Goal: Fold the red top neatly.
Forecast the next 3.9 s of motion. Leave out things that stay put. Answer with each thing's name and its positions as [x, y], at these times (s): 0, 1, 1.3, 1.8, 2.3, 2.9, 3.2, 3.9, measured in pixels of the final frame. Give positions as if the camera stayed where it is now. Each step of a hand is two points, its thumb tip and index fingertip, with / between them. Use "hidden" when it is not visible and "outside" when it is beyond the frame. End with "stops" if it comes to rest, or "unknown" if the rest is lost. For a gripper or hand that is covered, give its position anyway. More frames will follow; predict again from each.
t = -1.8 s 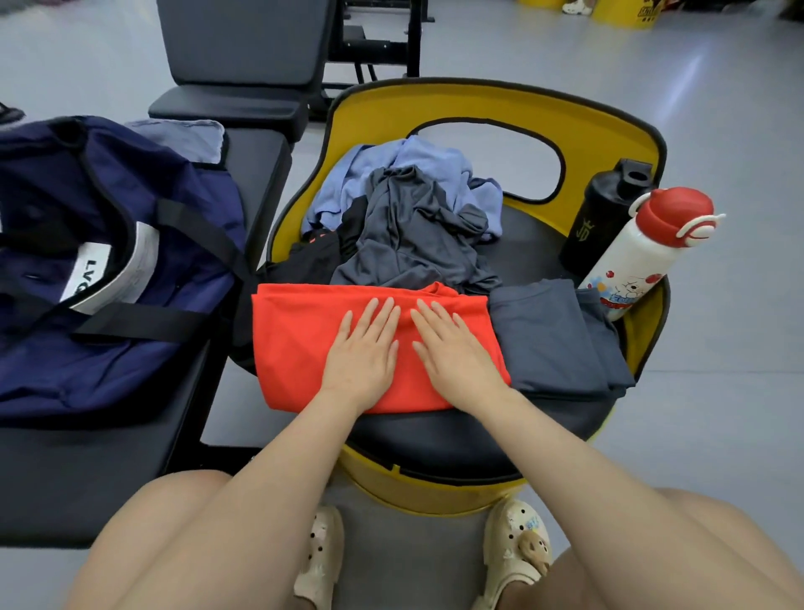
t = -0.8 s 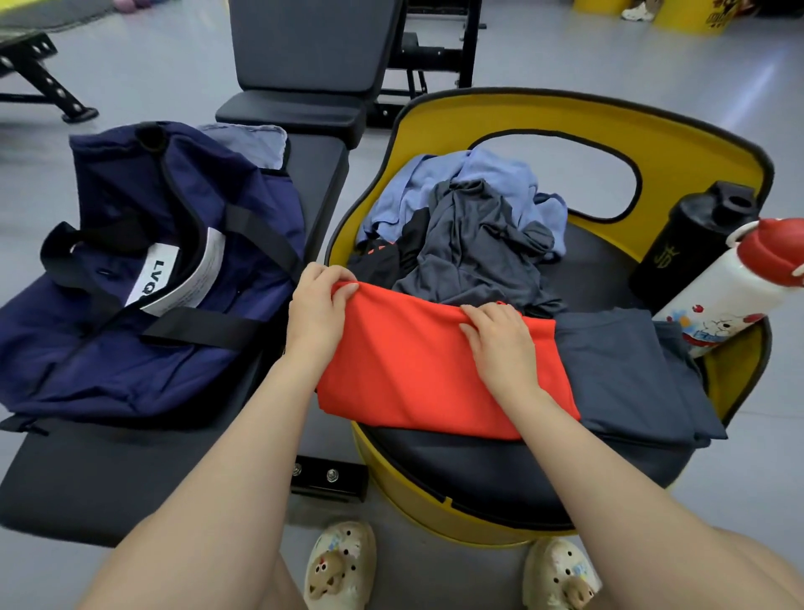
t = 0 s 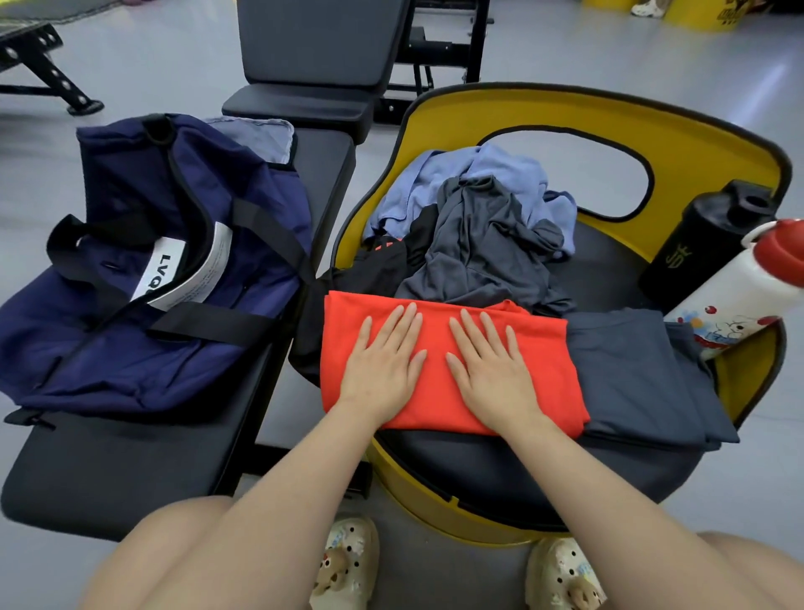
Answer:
red top: [450, 366] [451, 366] [452, 367] [477, 373] [484, 369] [518, 363] [516, 365] [505, 386]
left hand: [424, 352]/[417, 317] [347, 365]/[330, 381] [351, 374]/[343, 377] [393, 316]/[408, 329] [409, 344]/[409, 312] [524, 359]/[509, 318] [494, 411]/[506, 348] [455, 362]/[450, 342]
right hand: [450, 354]/[453, 319] [445, 371]/[454, 325] [445, 373]/[453, 326] [415, 327]/[405, 320] [440, 353]/[443, 341] [549, 366]/[550, 319] [556, 365]/[565, 321] [521, 376]/[524, 336]

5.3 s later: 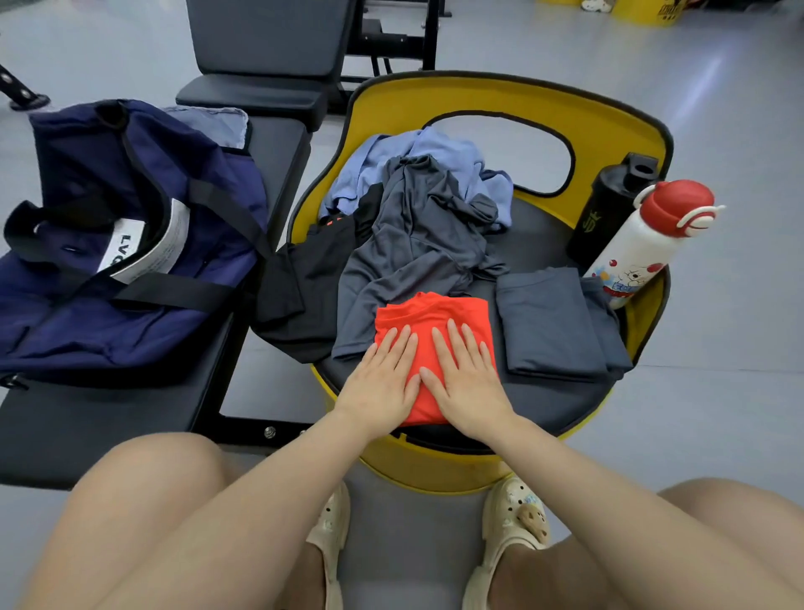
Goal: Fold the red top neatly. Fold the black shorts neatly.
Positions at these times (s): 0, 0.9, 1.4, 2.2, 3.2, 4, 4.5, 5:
red top: [431, 356] [432, 362] [452, 341] [558, 292] [581, 299] [592, 289] stops
left hand: [418, 369]/[412, 328] [400, 351]/[391, 351] [428, 305]/[428, 291] [500, 284]/[492, 274] [531, 300]/[514, 244] [529, 295]/[525, 266] [399, 256]/[385, 222] [409, 272]/[419, 260]
right hand: [427, 371]/[435, 324] [463, 349]/[488, 338] [470, 342]/[474, 338] [589, 282]/[598, 270] [571, 283]/[566, 258] [564, 290]/[577, 264] [463, 272]/[475, 241] [425, 230]/[436, 227]

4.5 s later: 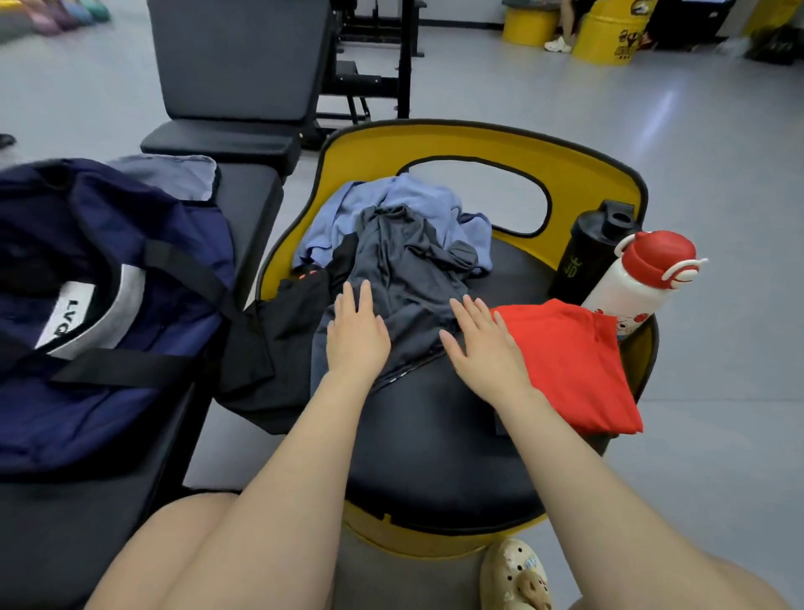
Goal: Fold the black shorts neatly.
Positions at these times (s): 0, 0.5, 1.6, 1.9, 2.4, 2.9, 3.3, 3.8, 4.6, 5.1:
black shorts with white stripes: [400, 289] [397, 294] [369, 380] [383, 334] outside hidden hidden hidden hidden hidden
left hand: [375, 313]/[359, 276] [386, 330]/[396, 316] [364, 255]/[362, 243] [374, 75]/[373, 82] unknown
right hand: [444, 329]/[454, 294] [401, 285]/[413, 278] [407, 309]/[398, 302] [421, 182]/[423, 195] unknown

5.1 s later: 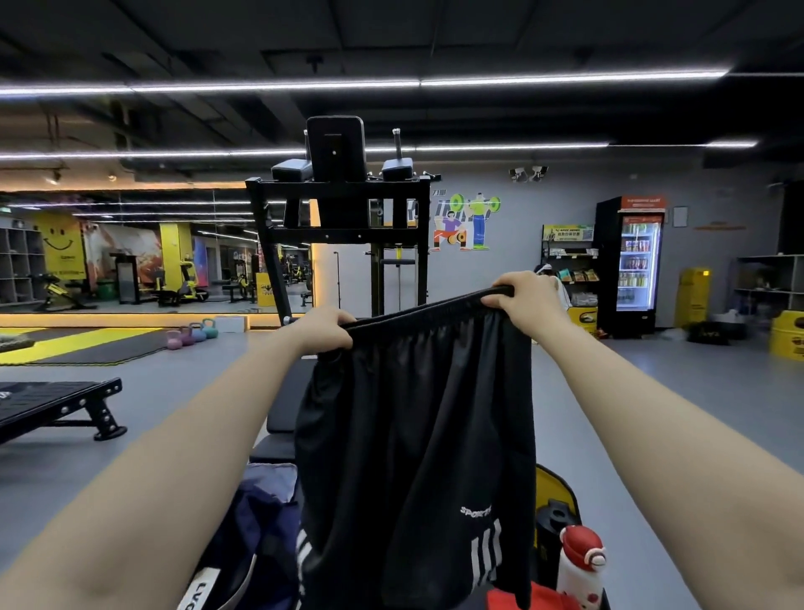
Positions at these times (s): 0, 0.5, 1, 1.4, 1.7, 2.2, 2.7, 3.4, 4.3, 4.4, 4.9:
black shorts with white stripes: [418, 453] [426, 443] [423, 446] [395, 454] [402, 443] [423, 450] [409, 456] [403, 453] [415, 453] [416, 455] [414, 482]
left hand: [346, 343]/[364, 340] [346, 308]/[342, 296] [347, 305]/[345, 294] [336, 299]/[329, 287] [344, 296]/[334, 286] [349, 305]/[352, 304] [339, 304]/[336, 298] [327, 306]/[324, 301] [344, 318]/[338, 314] [347, 320]/[336, 316] [403, 335]/[392, 333]
right hand: [485, 291]/[488, 286] [502, 293]/[511, 286] [508, 309]/[490, 299] [487, 336]/[488, 328] [501, 312]/[503, 305] [529, 313]/[518, 302] [509, 325]/[493, 318] [486, 328]/[481, 336] [501, 324]/[508, 317] [497, 326]/[506, 323] [430, 334]/[437, 338]

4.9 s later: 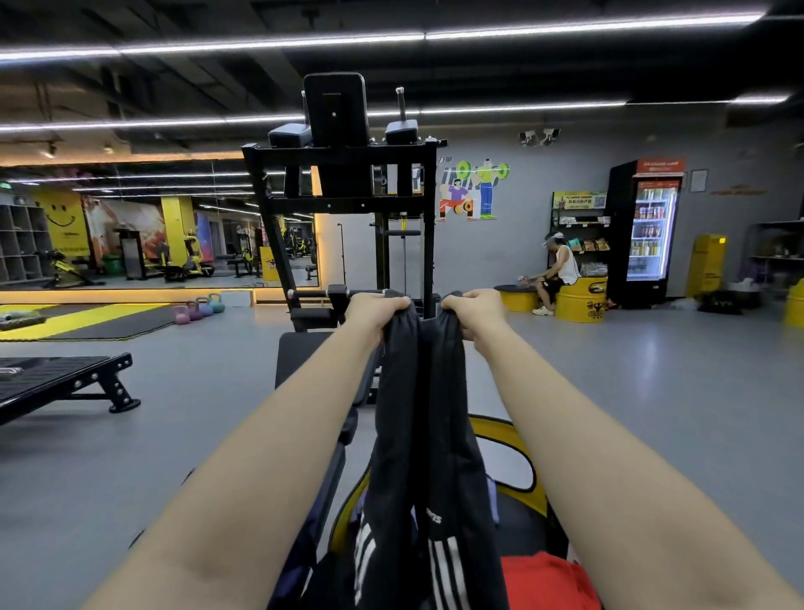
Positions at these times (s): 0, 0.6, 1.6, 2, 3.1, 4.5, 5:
black shorts with white stripes: [425, 459] [425, 446] [422, 441] [434, 463] [415, 487] outside outside
left hand: [411, 306]/[399, 304] [411, 284]/[409, 292] [395, 277]/[396, 272] [391, 320]/[390, 301] [389, 418]/[388, 402] [403, 608]/[383, 596] [404, 571]/[393, 569]
right hand: [441, 305]/[448, 309] [417, 290]/[417, 289] [450, 308]/[449, 302] [450, 316]/[454, 303] [444, 424]/[443, 406] outside/[466, 602] [454, 576]/[464, 569]

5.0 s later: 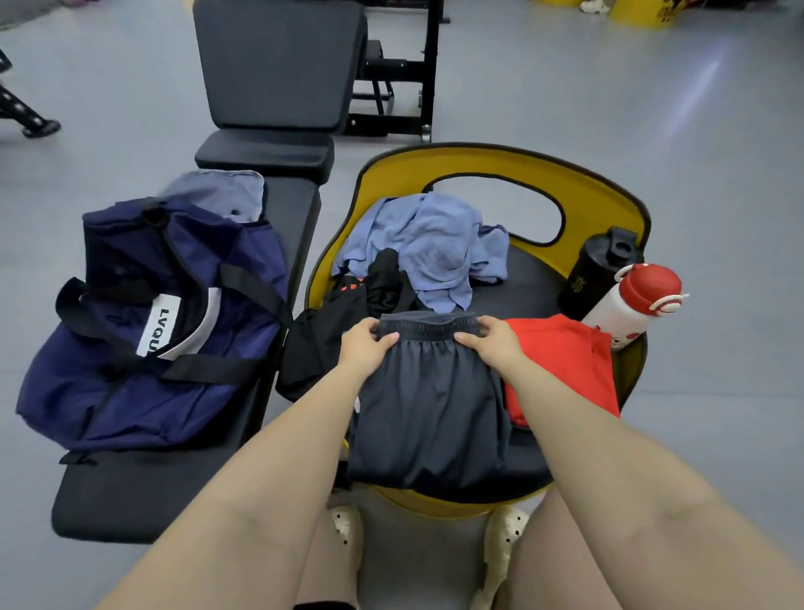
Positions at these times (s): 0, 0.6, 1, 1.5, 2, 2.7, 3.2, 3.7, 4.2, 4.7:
black shorts with white stripes: [430, 405] [425, 409] [423, 413] [419, 422] [424, 400] [424, 400] [424, 400] [424, 400] [422, 405] [419, 405]
left hand: [395, 334]/[383, 329] [387, 369]/[365, 365] [381, 440]/[364, 428] [370, 411]/[359, 392] [412, 391]/[402, 356] [405, 358]/[402, 330] [399, 422]/[391, 386] [376, 433]/[357, 440] [369, 428]/[367, 430] [362, 391]/[363, 393]
right hand: [453, 337]/[465, 328] [448, 368]/[471, 345] [465, 431]/[487, 408] [473, 416]/[481, 397] [428, 392]/[433, 359] [428, 360]/[431, 334] [418, 426]/[424, 394] [395, 453]/[397, 411] [405, 435]/[408, 410] [419, 409]/[427, 376]

